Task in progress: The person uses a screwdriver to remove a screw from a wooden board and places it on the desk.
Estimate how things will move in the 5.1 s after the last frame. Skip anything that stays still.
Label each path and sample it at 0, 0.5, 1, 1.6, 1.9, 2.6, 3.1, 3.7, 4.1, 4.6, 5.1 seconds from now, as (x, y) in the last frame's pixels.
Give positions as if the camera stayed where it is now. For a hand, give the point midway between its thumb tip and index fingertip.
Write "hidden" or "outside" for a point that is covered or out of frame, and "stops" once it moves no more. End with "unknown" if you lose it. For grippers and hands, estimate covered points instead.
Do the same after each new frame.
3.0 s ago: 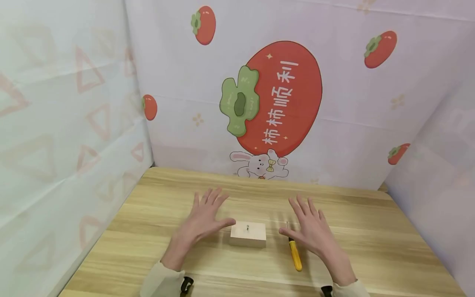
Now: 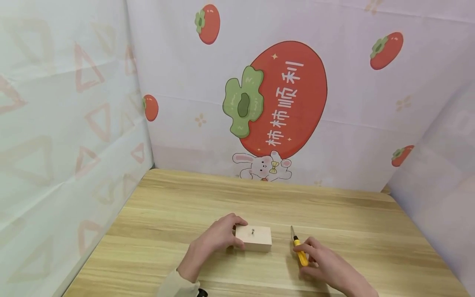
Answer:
yellow-handled screwdriver: (299, 249) (298, 245) (292, 228) (273, 214) (263, 212) (258, 210) (254, 213) (255, 215) (259, 213) stops
right hand: (296, 264) (295, 253) (288, 234) (272, 210) (262, 208) (255, 203) (248, 206) (250, 208) (257, 206) (253, 206) (259, 201)

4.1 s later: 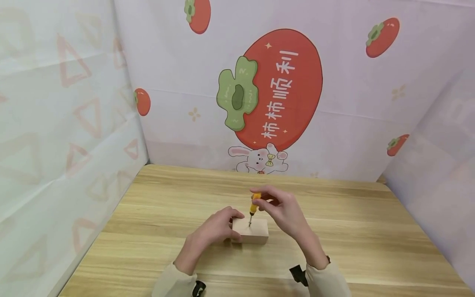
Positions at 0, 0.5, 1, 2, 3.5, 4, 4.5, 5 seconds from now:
right hand: (252, 200) (248, 199) (254, 194) (255, 201) (246, 207) (253, 201) (256, 199) (252, 200)

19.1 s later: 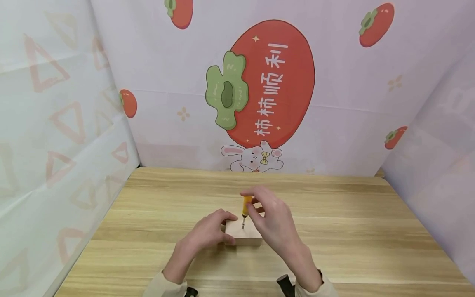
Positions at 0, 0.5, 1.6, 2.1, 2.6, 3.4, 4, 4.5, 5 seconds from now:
yellow-handled screwdriver: (246, 209) (246, 207) (221, 289) hidden hidden (248, 203) stops
right hand: (244, 202) (245, 201) (247, 207) (220, 283) outside (243, 196) stops

